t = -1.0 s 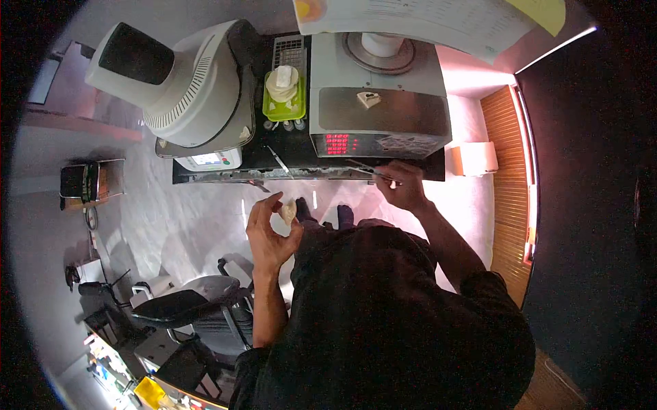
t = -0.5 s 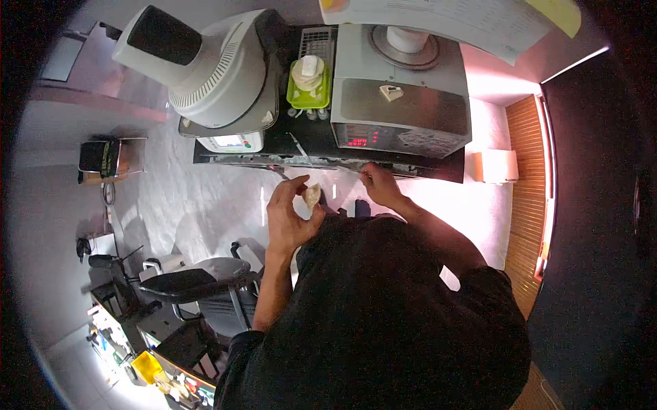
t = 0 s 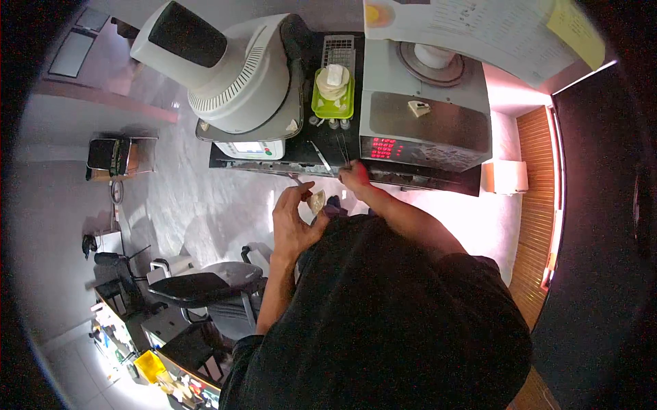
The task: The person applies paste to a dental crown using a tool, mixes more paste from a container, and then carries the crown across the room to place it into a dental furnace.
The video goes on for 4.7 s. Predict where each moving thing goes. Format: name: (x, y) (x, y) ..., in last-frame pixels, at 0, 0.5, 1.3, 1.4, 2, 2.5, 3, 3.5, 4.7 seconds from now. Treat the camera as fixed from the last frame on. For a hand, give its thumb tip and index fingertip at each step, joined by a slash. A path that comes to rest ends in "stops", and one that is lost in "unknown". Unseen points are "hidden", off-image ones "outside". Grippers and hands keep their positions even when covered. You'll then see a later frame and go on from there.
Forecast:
cream firing tray with crown: (316, 202) (298, 178) (299, 169) (302, 171) (303, 183) (297, 185) stops
left hand: (318, 210)/(312, 184) (301, 187)/(298, 161) (290, 181)/(295, 156) (292, 182)/(298, 157) (294, 192)/(300, 169) (293, 193)/(297, 170) (289, 192)/(295, 170) stops
right hand: (337, 166)/(342, 164) (343, 171)/(347, 164) (314, 177)/(314, 169) (315, 179)/(314, 170) (313, 189)/(314, 177) (309, 190)/(310, 179) (303, 189)/(305, 181) (306, 191)/(308, 183) (304, 196)/(305, 188)

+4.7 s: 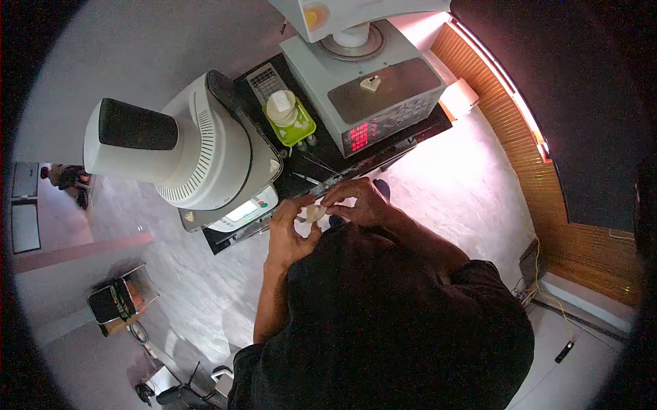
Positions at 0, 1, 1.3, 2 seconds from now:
cream firing tray with crown: (315, 213) (319, 204) (332, 190) (348, 168)
right hand: (328, 213)/(326, 206) (334, 207)/(331, 198) (347, 193)/(346, 187) (363, 173)/(364, 166)

